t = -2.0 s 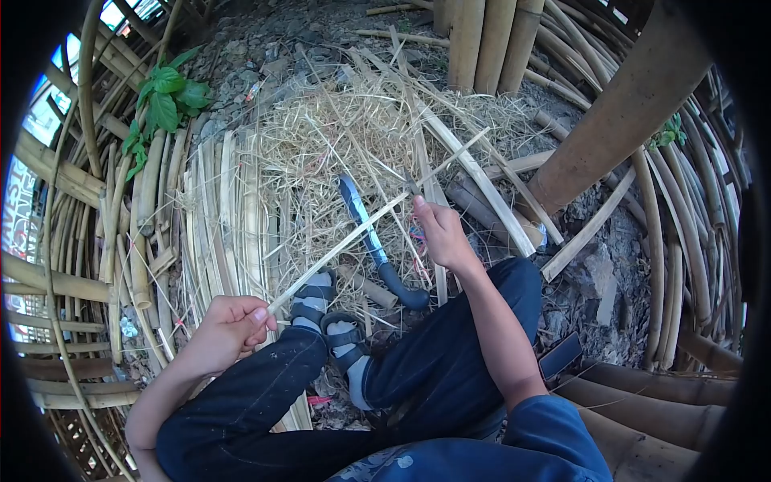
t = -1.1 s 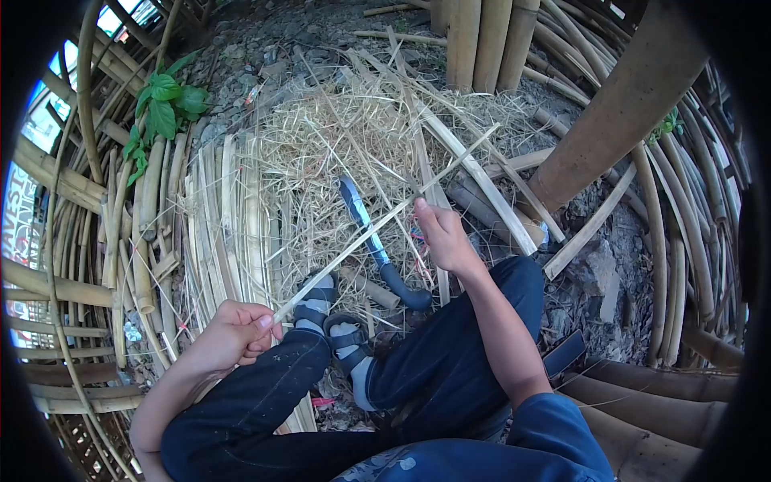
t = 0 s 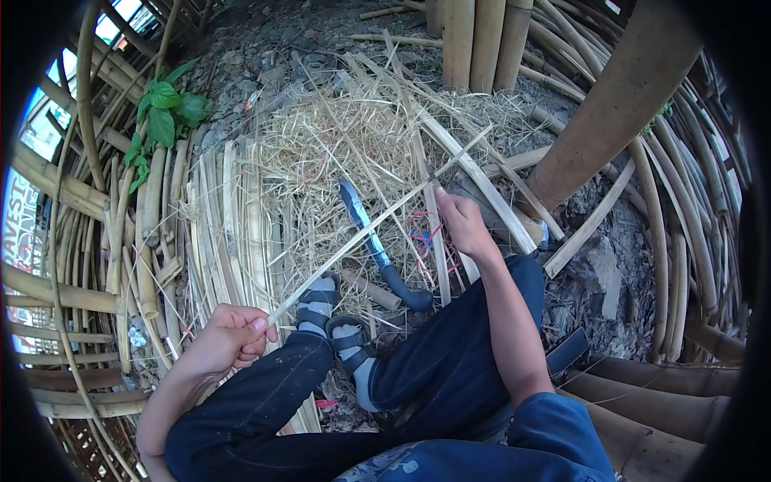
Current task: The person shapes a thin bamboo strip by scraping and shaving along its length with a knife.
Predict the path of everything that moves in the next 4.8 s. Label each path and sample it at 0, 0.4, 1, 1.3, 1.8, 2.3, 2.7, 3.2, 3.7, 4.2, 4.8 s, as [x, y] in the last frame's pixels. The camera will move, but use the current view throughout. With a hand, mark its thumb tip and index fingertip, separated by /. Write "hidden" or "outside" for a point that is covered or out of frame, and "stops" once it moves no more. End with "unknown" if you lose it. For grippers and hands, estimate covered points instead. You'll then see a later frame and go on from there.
thin bamboo strip: [358, 236] [357, 240] [356, 232] [354, 226] [347, 219] [349, 225] [336, 253] [335, 241] [335, 241] [332, 240] [337, 244]
small blue-handled knife: [436, 186] [369, 242] [426, 189] [446, 182] [386, 221] [396, 211] [366, 246] [388, 227] [384, 230] [452, 184] [419, 201]
left hand: [265, 319]/[273, 342] [272, 318]/[277, 341] [264, 321]/[270, 342] [264, 317]/[274, 336] [258, 303]/[265, 314] [258, 302]/[266, 311] [262, 304]/[264, 299] [249, 296]/[256, 300] [256, 305]/[264, 304] [243, 302]/[251, 309] [247, 307]/[257, 317]
right hand: [438, 188]/[445, 219] [375, 243]/[392, 265] [428, 196]/[437, 223] [441, 182]/[447, 214] [395, 225]/[413, 241] [390, 225]/[382, 246] [372, 248]/[372, 272] [394, 229]/[397, 256] [393, 232]/[394, 255] [459, 183]/[454, 206] [419, 205]/[418, 232]

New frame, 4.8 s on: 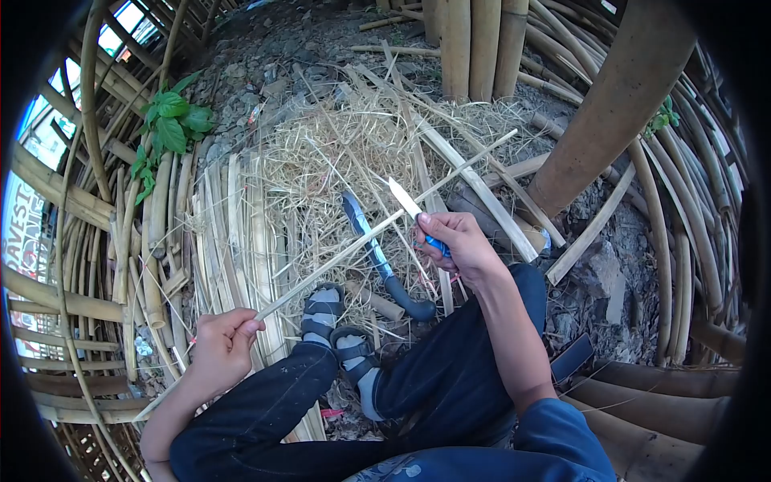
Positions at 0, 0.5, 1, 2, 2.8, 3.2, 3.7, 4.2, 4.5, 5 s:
thin bamboo strip: [337, 258] [345, 259] [341, 255] [344, 244] [342, 246] [346, 249] [341, 252] [333, 270] [237, 278] [167, 252]
small blue-handled knife: [417, 214] [403, 231] [434, 210] [457, 204] [458, 198] [458, 197] [463, 198] [516, 202] [460, 193] [384, 265]
left hand: [251, 319]/[261, 328] [252, 320]/[262, 329] [247, 320]/[255, 330] [240, 319]/[248, 330] [242, 316]/[250, 327] [245, 318]/[252, 328] [242, 321]/[249, 332] [227, 322]/[233, 331] [178, 305]/[181, 305] [152, 256]/[152, 258]
right hand: [417, 219]/[416, 245] [416, 224]/[417, 252] [442, 204]/[440, 229] [466, 192]/[466, 216] [459, 196]/[460, 217] [457, 196]/[458, 217] [468, 194]/[468, 213] [522, 191]/[510, 200] [441, 214]/[450, 198] [374, 289]/[379, 276]

